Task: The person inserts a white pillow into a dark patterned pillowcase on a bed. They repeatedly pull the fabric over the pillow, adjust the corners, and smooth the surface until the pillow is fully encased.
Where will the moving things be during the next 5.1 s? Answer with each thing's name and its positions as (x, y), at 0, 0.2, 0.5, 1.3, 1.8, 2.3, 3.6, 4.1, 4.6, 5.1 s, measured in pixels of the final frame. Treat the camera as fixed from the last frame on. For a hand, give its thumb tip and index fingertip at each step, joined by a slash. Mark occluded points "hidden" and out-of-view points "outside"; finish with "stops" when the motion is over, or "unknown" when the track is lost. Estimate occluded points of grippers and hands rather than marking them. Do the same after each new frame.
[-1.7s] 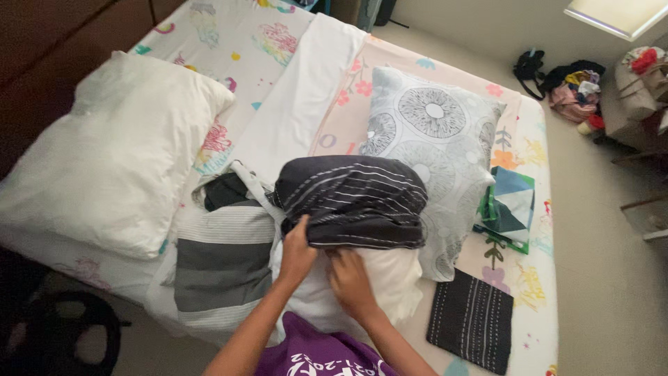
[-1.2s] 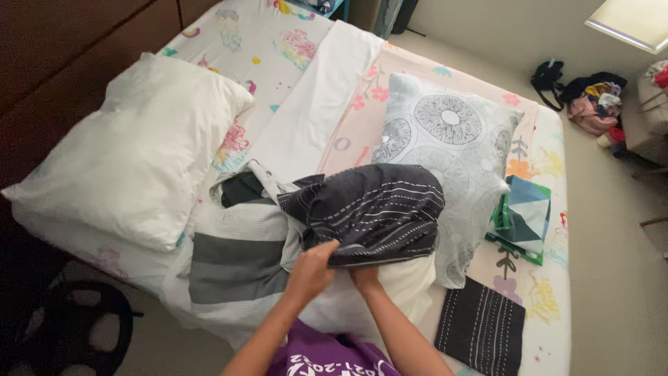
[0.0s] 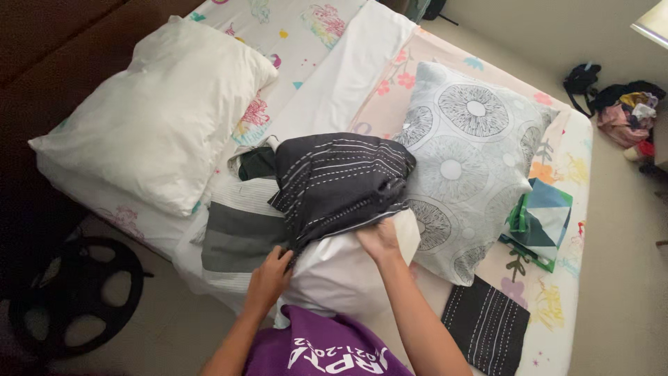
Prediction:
black pillowcase with white dashed stripes: (342, 186) (343, 193) (350, 198) (293, 193) (289, 183) (306, 132) (283, 215) (268, 216) (257, 211) (255, 225)
white pillow: (344, 266) (342, 270) (346, 282) (350, 262) (328, 266) (390, 237) (385, 245) (377, 245) (377, 244) (380, 249)
left hand: (290, 270)/(290, 251) (287, 265)/(283, 247) (304, 231)/(308, 213) (333, 234)/(326, 212) (309, 216)/(309, 197) (297, 200)/(291, 183) (351, 249)/(344, 249) (308, 200)/(306, 194) (323, 213)/(327, 209) (335, 219)/(335, 218)
right hand: (373, 204)/(362, 193) (394, 224)/(383, 211) (377, 250)/(364, 242) (386, 222)/(391, 214) (328, 232)/(329, 229) (334, 196)/(340, 191) (338, 244)/(331, 236) (327, 248)/(321, 235) (319, 239)/(315, 224) (323, 250)/(323, 230)

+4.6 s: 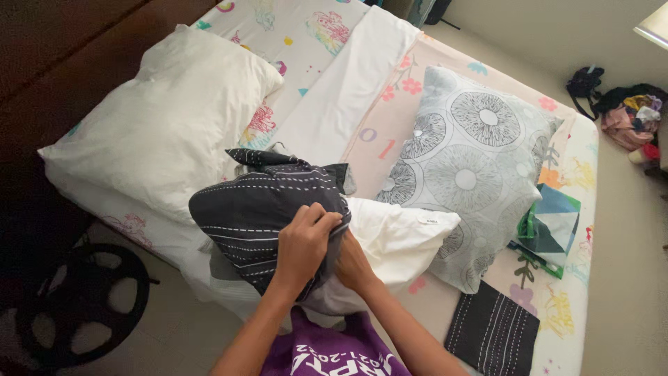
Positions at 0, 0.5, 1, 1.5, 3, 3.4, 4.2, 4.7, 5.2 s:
black pillowcase with white dashed stripes: (267, 219) (265, 233) (273, 241) (262, 243) (310, 240) (323, 220) (334, 233) (330, 237) (311, 234)
white pillow: (384, 253) (385, 257) (386, 255) (384, 255) (405, 255) (406, 253) (423, 250) (430, 256) (418, 253)
left hand: (332, 222)/(336, 218) (343, 228)/(343, 227) (320, 219)/(317, 208) (319, 228)/(326, 220) (303, 209)/(301, 210) (326, 232)/(305, 237) (247, 195)/(238, 196) (239, 189)/(242, 186) (223, 192)/(233, 193)
right hand: (326, 247)/(323, 232) (329, 258)/(329, 238) (337, 235)/(332, 221) (316, 251)/(315, 232) (354, 222)/(351, 207) (363, 199)/(364, 183) (384, 207)/(383, 188) (376, 258)/(385, 235) (354, 240)/(357, 218)

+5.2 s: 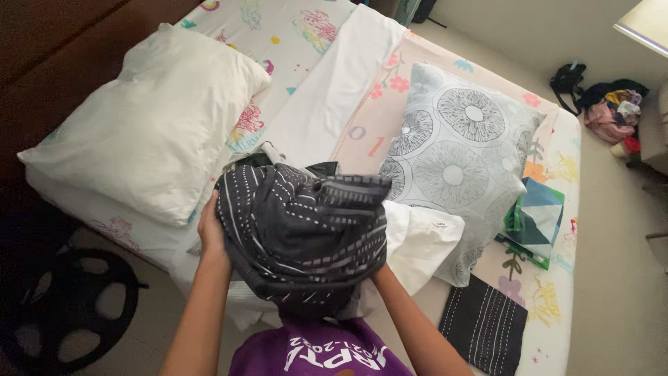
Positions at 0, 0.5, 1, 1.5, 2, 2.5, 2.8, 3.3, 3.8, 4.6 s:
black pillowcase with white dashed stripes: (303, 235) (307, 226) (354, 227) (320, 217) (292, 215) (303, 230) (304, 235) (309, 235) (303, 240) (308, 234)
white pillow: (409, 251) (412, 239) (366, 303) (392, 267) (384, 263) (400, 266) (394, 263) (399, 267) stops
left hand: (211, 195)/(222, 196) (181, 162)/(191, 165) (284, 201)/(283, 201) (279, 207)/(267, 188) (340, 233)/(336, 221) (365, 275)/(360, 272) (336, 202)/(335, 182) (298, 194)/(290, 188) (293, 183)/(297, 179) (270, 180)/(267, 174)
right hand: (345, 240)/(348, 218) (358, 224)/(355, 206) (407, 221)/(401, 206) (376, 232)/(375, 220) (338, 242)/(338, 223) (336, 265)/(331, 252) (332, 252)/(332, 232) (352, 248)/(360, 229) (350, 247)/(347, 235) (356, 244)/(353, 230)

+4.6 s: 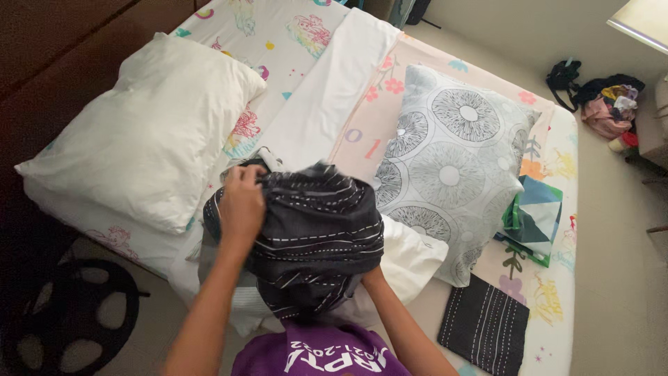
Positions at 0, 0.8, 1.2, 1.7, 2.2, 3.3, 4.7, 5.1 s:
black pillowcase with white dashed stripes: (305, 235) (302, 236) (300, 235) (294, 237) (290, 236) (294, 224) (351, 213) (368, 206)
white pillow: (399, 266) (399, 268) (398, 267) (395, 265) (393, 263) (399, 240) (350, 299) (352, 298)
left hand: (263, 182)/(260, 176) (312, 217)/(292, 179) (322, 196)/(311, 174) (331, 216)/(304, 172) (314, 209)/(304, 186) (219, 154)/(212, 149) (280, 179)/(272, 173) (330, 200)/(320, 191)
right hand: (354, 243)/(352, 229) (348, 248)/(349, 230) (346, 245)/(348, 229) (328, 251)/(329, 231) (327, 250)/(326, 233) (379, 247)/(374, 241) (397, 218)/(417, 204) (381, 219)/(403, 212)

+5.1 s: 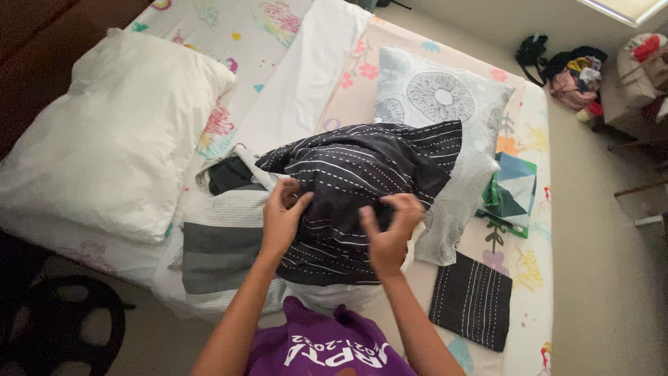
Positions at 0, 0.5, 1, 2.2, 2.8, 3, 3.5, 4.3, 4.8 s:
black pillowcase with white dashed stripes: (350, 198) (376, 197) (376, 192) (343, 220) (350, 215) (349, 216) (348, 215) (338, 219) (350, 230)
white pillow: (339, 292) (351, 290) (347, 284) (417, 292) (419, 294) (411, 288) stops
left hand: (310, 195)/(299, 186) (342, 218)/(362, 200) (330, 221)/(355, 187) (331, 215)/(338, 211) (364, 217)/(363, 206) (360, 220)/(355, 206) (354, 235)/(357, 224) (376, 254)/(380, 244) (347, 227)/(334, 214)
right hand: (363, 211)/(385, 202) (387, 244)/(395, 222) (379, 255)/(395, 256) (408, 280)/(412, 281) (378, 253)/(377, 238) (367, 258)/(365, 243) (347, 257)/(350, 242) (337, 260)/(336, 245) (334, 263)/(333, 247)

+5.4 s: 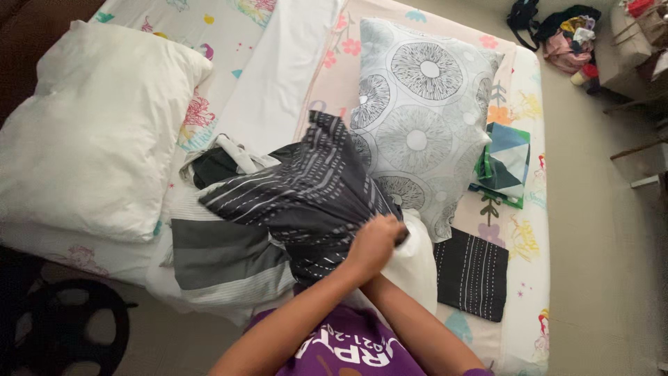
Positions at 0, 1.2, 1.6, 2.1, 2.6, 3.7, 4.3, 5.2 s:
black pillowcase with white dashed stripes: (313, 198) (330, 204) (330, 196) (341, 206) (346, 205) (347, 205) (330, 206) (330, 215)
left hand: (392, 238)/(402, 235) (325, 194)/(325, 193) (368, 231)/(375, 230) (276, 206)/(267, 196) (297, 205)/(300, 191) (314, 180)/(320, 171) (369, 203)/(372, 204) (276, 209)/(270, 203)
right hand: (333, 260)/(330, 244) (328, 244)/(328, 227) (326, 243)/(326, 226) (339, 230)/(341, 214) (347, 223)/(351, 207) (351, 216)/(356, 200) (341, 239)/(342, 223) (333, 223)/(326, 214)

